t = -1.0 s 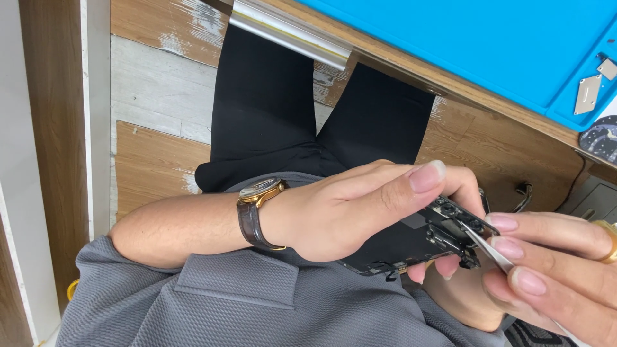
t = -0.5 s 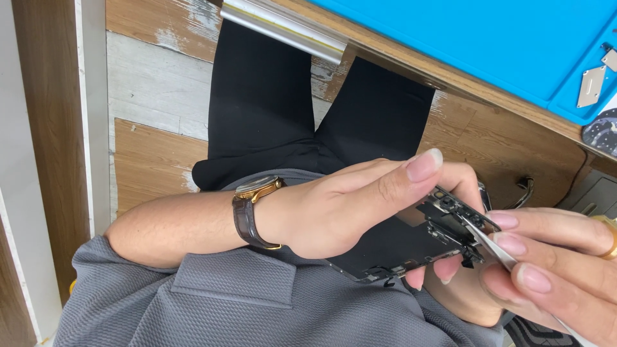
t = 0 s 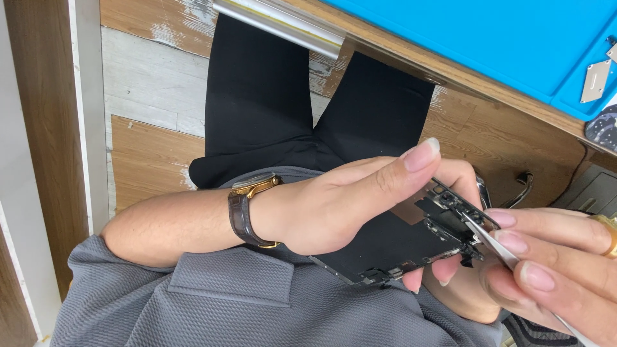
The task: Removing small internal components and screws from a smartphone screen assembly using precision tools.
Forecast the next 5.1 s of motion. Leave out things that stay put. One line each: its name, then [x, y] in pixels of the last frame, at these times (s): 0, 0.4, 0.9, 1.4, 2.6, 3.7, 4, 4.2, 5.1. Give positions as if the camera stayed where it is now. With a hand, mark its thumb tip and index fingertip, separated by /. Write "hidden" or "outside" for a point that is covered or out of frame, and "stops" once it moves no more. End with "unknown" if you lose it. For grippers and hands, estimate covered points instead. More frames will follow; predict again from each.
black smartphone screen assembly: [397, 237] [397, 237] [400, 239] [404, 241] [402, 243] [428, 211] [463, 248] [481, 284] [429, 239]
metal tweezers: [517, 269] [517, 270] [523, 273] [517, 279] [513, 271] [574, 299] [591, 314] [609, 338] [550, 280]
left hand: [428, 149]/[474, 228] [428, 148]/[471, 234] [429, 156]/[468, 229] [432, 170]/[464, 241] [429, 151]/[472, 235] [442, 161]/[453, 195] [509, 177]/[463, 237] [516, 186]/[490, 249] [464, 141]/[490, 233]
right hand: [493, 285]/[537, 275] [512, 308]/[540, 281] [497, 290]/[543, 279] [492, 301]/[536, 286] [496, 288]/[518, 256] [528, 294]/[596, 288] [549, 305]/outside [552, 307]/[600, 294] [478, 250]/[518, 239]

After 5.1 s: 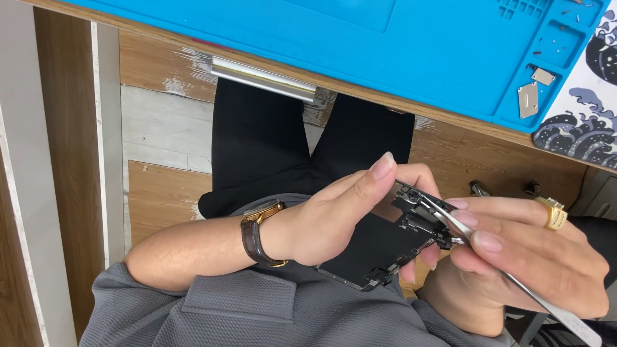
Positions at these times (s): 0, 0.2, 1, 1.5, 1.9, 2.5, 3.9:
black smartphone screen assembly: [381, 238] [377, 237] [399, 244] [368, 225] [345, 212] [330, 210] [368, 122]
metal tweezers: [506, 272] [503, 270] [588, 331] [487, 300] [496, 255] [526, 272] [579, 138]
left hand: [391, 157]/[435, 230] [386, 155]/[429, 225] [402, 189]/[443, 226] [353, 179]/[418, 212] [293, 205]/[395, 190] [276, 226]/[381, 188] unknown
right hand: [446, 251]/[474, 237] [446, 255]/[473, 238] [493, 271]/[502, 235] [420, 210]/[457, 198] [414, 212]/[428, 207] [427, 221]/[435, 214] [439, 97]/[443, 88]

